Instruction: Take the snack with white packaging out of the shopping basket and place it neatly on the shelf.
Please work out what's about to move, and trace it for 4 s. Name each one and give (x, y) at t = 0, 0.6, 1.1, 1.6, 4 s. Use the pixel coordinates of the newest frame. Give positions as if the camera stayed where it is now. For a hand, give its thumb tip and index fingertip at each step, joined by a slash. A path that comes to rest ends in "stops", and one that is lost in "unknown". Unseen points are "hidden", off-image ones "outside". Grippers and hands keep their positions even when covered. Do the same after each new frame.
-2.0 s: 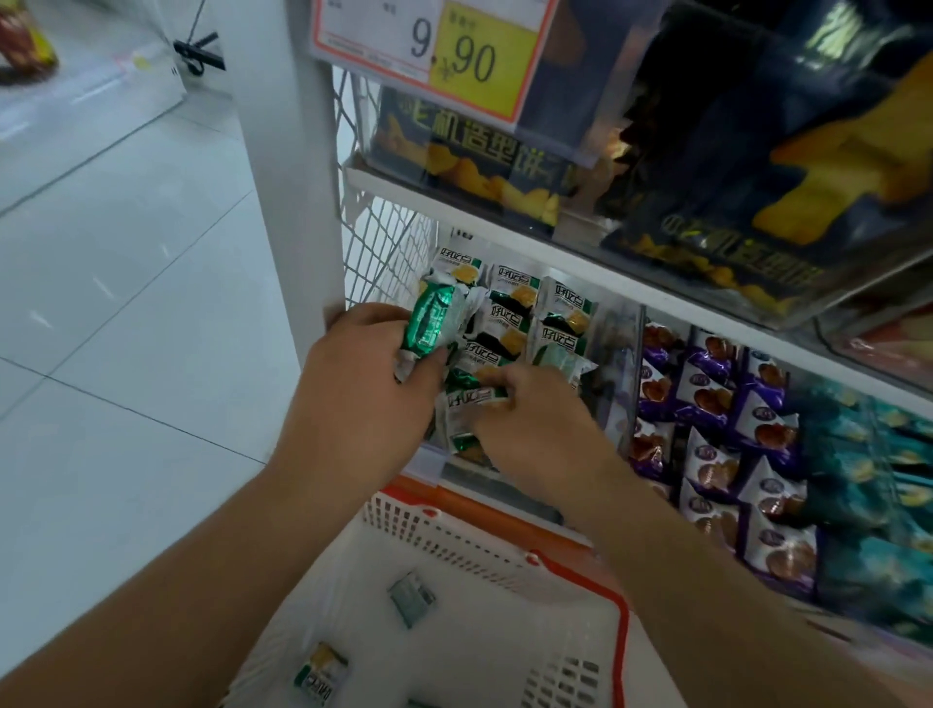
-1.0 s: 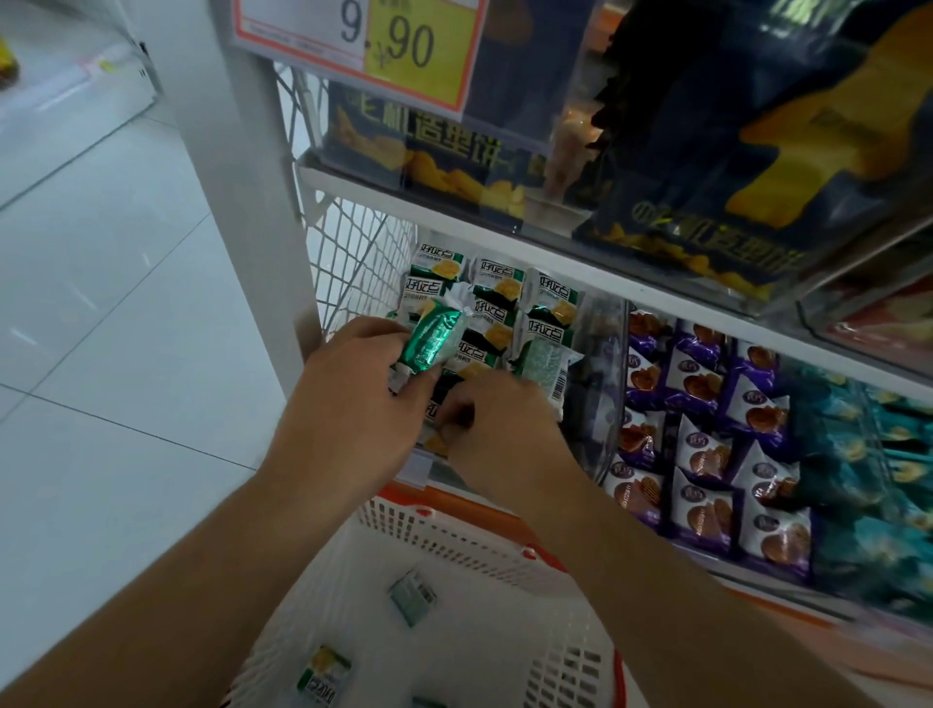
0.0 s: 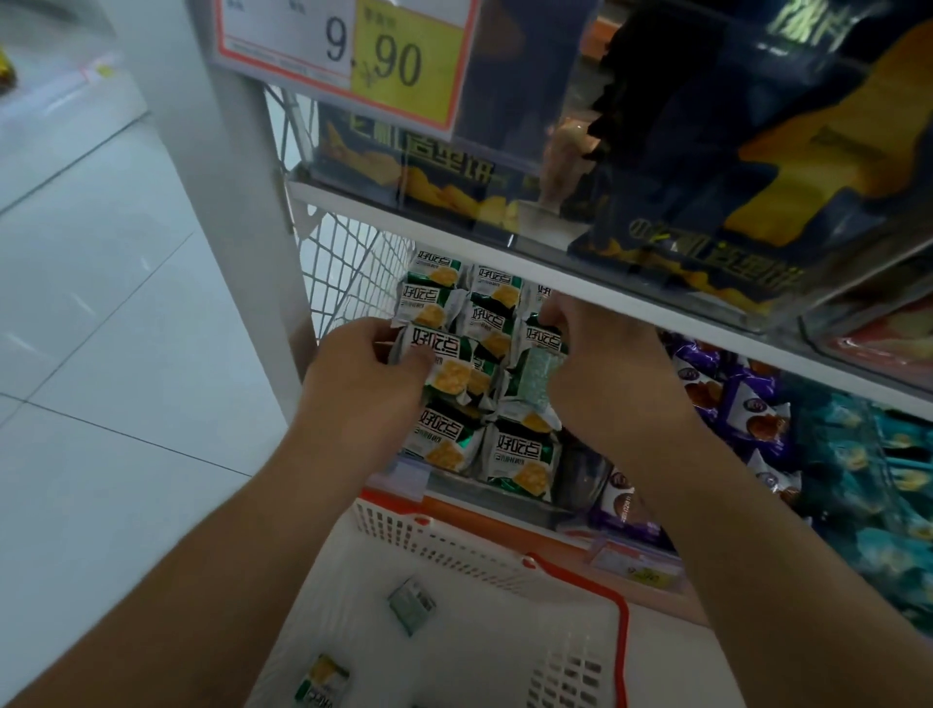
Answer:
white and green cracker packet: (449, 365) (432, 346) (430, 341) (442, 366) (408, 352)
white and green cracker packet: (535, 380) (533, 308) (489, 316) (487, 344) (465, 311)
left hand: (433, 339)/(428, 345) (421, 330)/(430, 339) (425, 323)/(418, 312) (450, 303)/(458, 333) (405, 375)/(396, 329)
right hand: (568, 368)/(549, 324) (525, 326)/(527, 317) (492, 322)/(495, 298) (508, 324)/(489, 306) (487, 317)/(484, 295)

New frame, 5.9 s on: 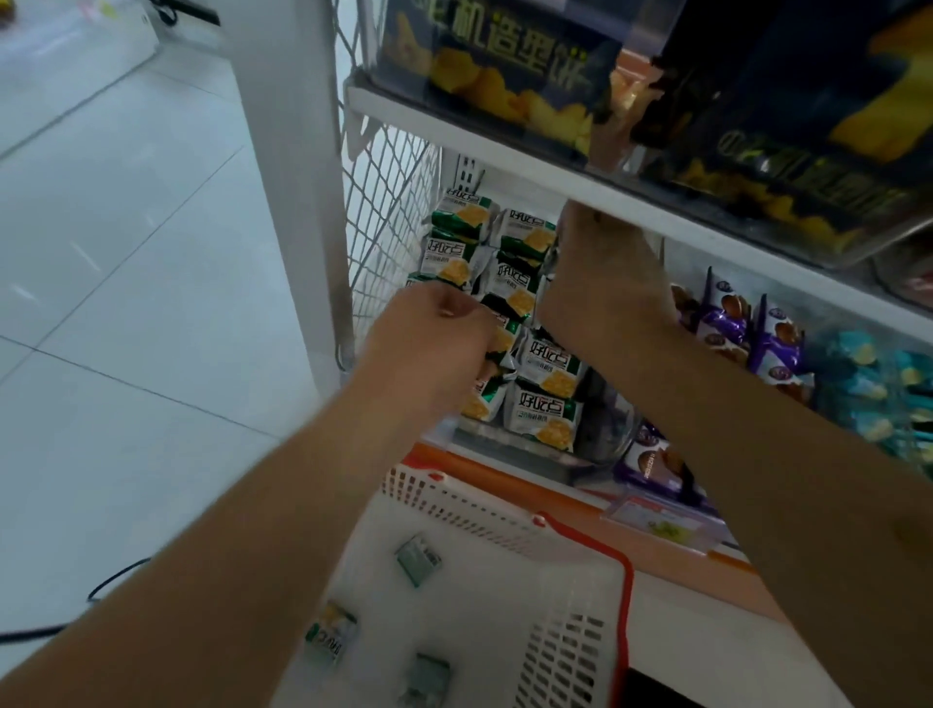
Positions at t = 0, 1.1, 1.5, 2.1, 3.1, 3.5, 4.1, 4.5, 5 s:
white and green cracker packet: (418, 559) (427, 575) (474, 675) (465, 647) (555, 355) (525, 288) (520, 227) (528, 230) (528, 230)
white and green cracker packet: (329, 632) (390, 626) (401, 625) (413, 653) (474, 370) (429, 315) (419, 326) (441, 336) (449, 335)
white and green cracker packet: (426, 680) (426, 680) (426, 680) (434, 625) (431, 329) (442, 301) (434, 312) (477, 316) (498, 299)
left hand: (490, 318)/(497, 322) (339, 649)/(350, 621) (405, 633)/(386, 623) (449, 597)/(443, 614) (478, 323)/(454, 274) (473, 320)/(456, 274) (460, 327)/(441, 273) (487, 354)/(488, 272) (501, 343)/(472, 284)
right hand: (571, 282)/(568, 228) (437, 608)/(422, 556) (464, 656)/(467, 676) (463, 628)/(452, 629) (552, 369)/(558, 295) (529, 275)/(545, 284) (459, 234)/(469, 263) (484, 284)/(462, 320) (511, 312)/(509, 301)

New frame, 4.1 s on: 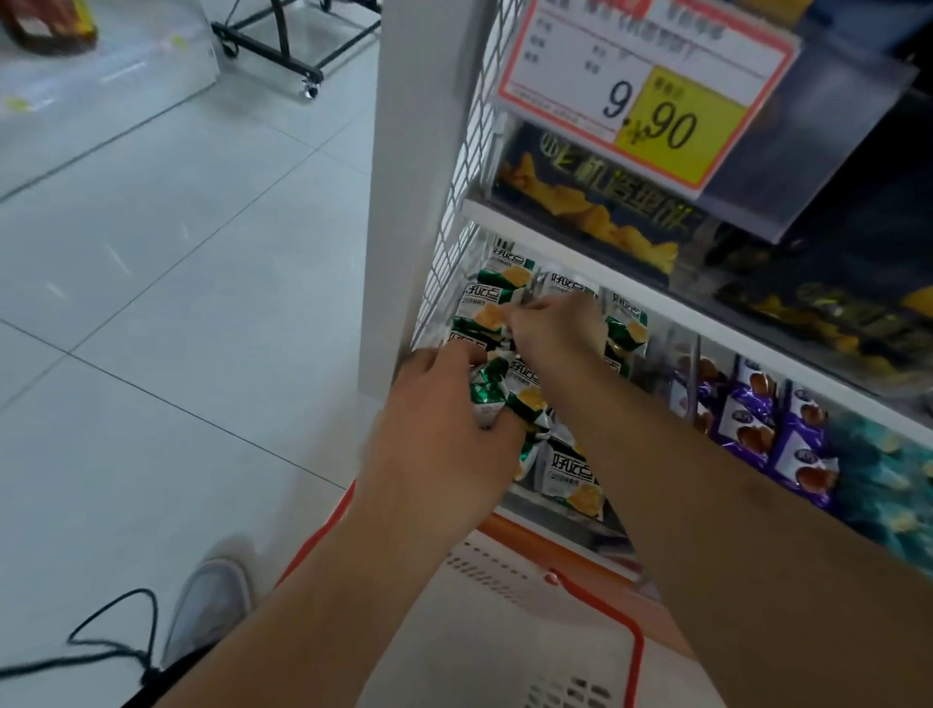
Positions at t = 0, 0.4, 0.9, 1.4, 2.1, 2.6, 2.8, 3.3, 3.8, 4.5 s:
white and green cracker packet: (488, 406) (511, 419) (510, 415) (497, 400) (520, 388) (571, 389) (595, 368) (602, 351) (634, 364) (634, 364)
white and green cracker packet: (490, 381) (529, 388) (542, 367) (557, 334) stops
left hand: (513, 399)/(498, 344) (540, 429)/(547, 352) (552, 418)/(527, 358) (538, 401)/(517, 366) (501, 360)/(519, 368) (540, 401)/(544, 411) (533, 409)/(542, 401) (523, 405)/(546, 400) (536, 416)/(560, 410) (506, 451)/(535, 380)
right hand: (504, 296)/(511, 324) (536, 357)/(509, 386) (555, 381)/(552, 369) (560, 344)/(562, 351) (521, 349)/(520, 376) (539, 407)/(555, 375) (603, 394)/(599, 359) (616, 376)/(621, 335) (532, 400)/(540, 320) (573, 477)/(579, 370)

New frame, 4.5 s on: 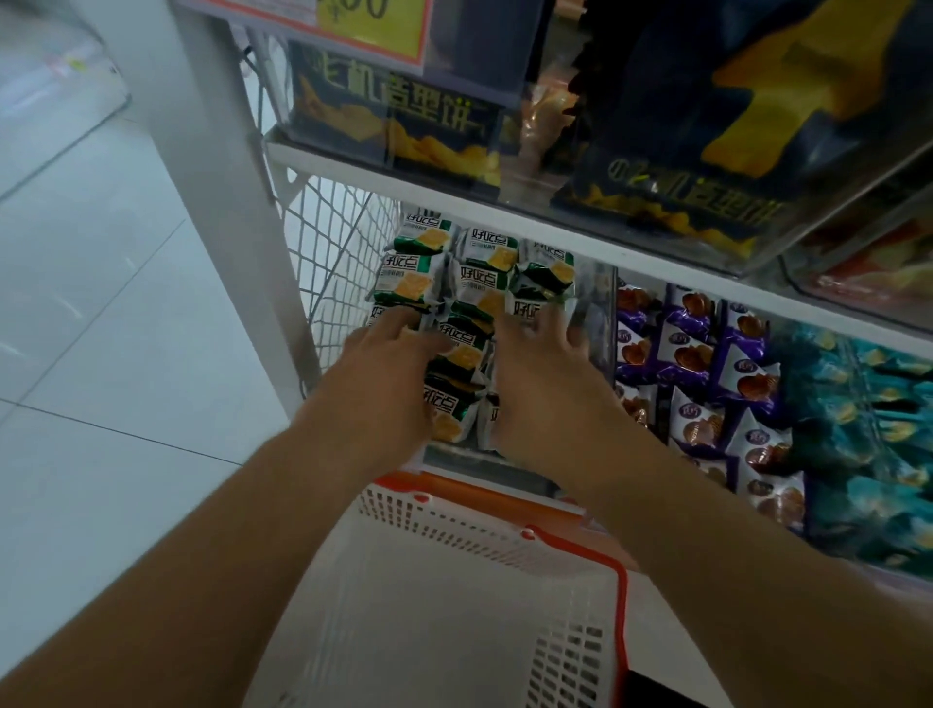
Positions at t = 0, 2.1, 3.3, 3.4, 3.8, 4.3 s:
left hand: (436, 413)/(456, 337) (464, 417)/(414, 455) (493, 344)/(498, 272) (498, 336)/(501, 270) (474, 317)/(486, 252) (459, 344)/(473, 263)
right hand: (507, 426)/(499, 319) (493, 433)/(504, 441) (506, 344)/(539, 262) (513, 328)/(541, 238) (501, 319)/(513, 238) (501, 345)/(502, 257)

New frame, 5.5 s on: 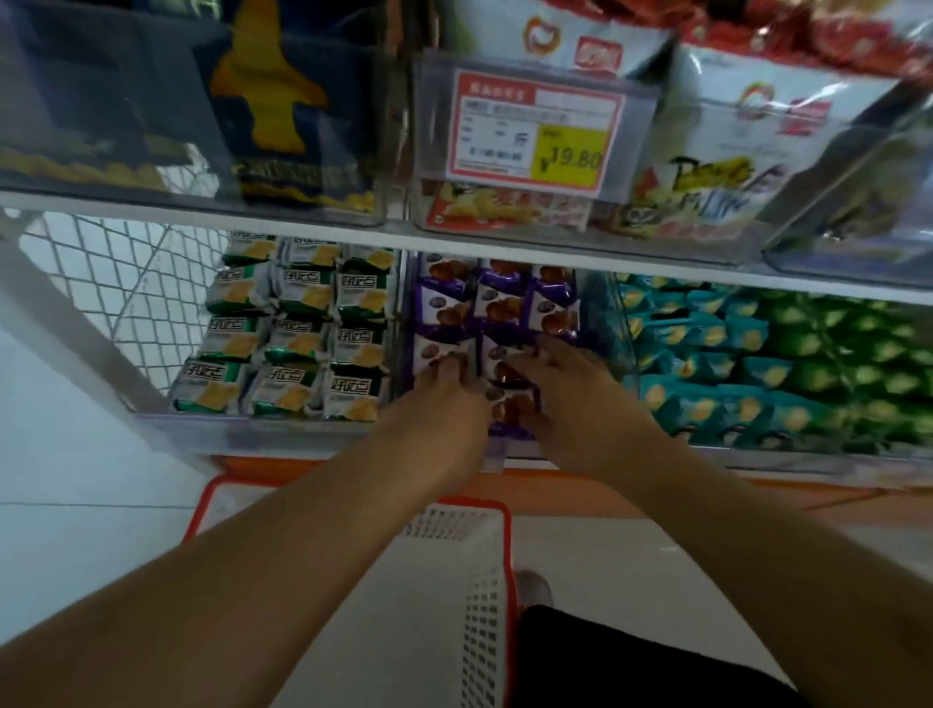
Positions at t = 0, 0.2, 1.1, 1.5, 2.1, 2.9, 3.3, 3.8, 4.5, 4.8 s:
clear bin of teal snack packets: (707, 365) (707, 365) (707, 365) (707, 365) (707, 365) (707, 365) (707, 365) (707, 365) (707, 365) (637, 352)
left hand: (461, 424)/(469, 362) (434, 416)/(446, 387) (505, 328)/(485, 272) (493, 303)/(464, 263) (495, 392)/(472, 333) (500, 406)/(471, 351) (500, 404)/(471, 352) (485, 405)/(472, 350) (733, 453)/(728, 419) (721, 453)/(700, 462)
right hand: (521, 409)/(509, 349) (510, 413)/(487, 360) (514, 312)/(516, 257) (498, 304)/(503, 260) (499, 413)/(497, 335) (492, 395)/(488, 348) (509, 413)/(504, 360) (510, 416)/(508, 360) (774, 463)/(745, 430) (741, 454)/(737, 472)

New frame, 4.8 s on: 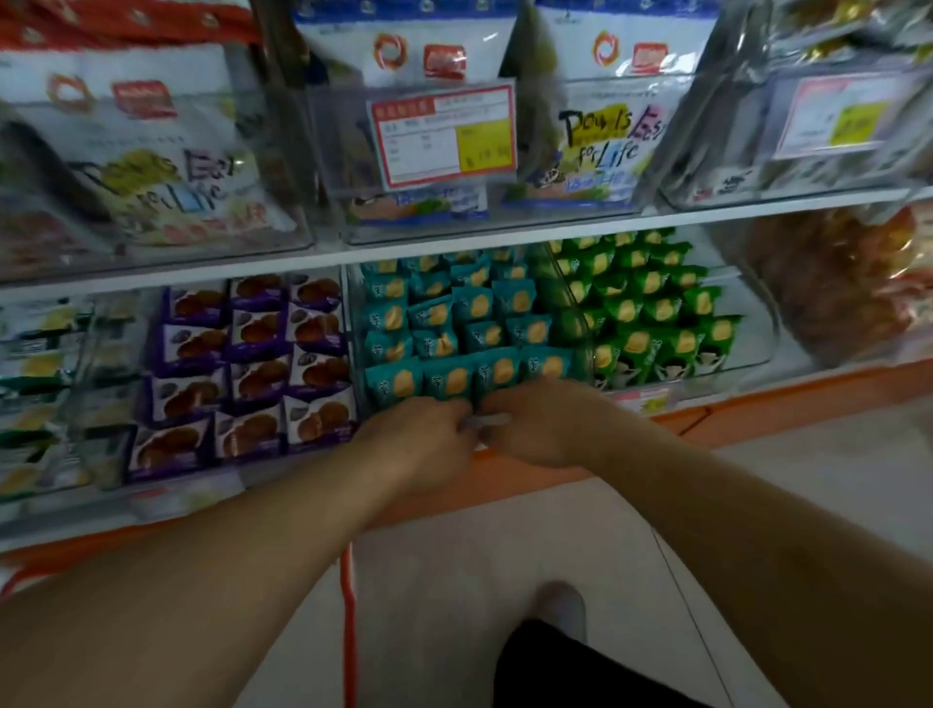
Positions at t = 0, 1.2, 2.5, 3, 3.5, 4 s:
clear bin of teal snack packets: (455, 336) (459, 340) (486, 336) stops
left hand: (470, 424)/(466, 436) (486, 431)/(469, 438) (686, 394)/(649, 373) (680, 404)/(658, 395) (676, 407)/(658, 399) (662, 290)/(636, 274)
right hand: (465, 423)/(486, 439) (503, 446)/(514, 427) (703, 386)/(668, 389) (703, 399)/(672, 396) (692, 387)/(663, 396) (728, 334)/(706, 335)

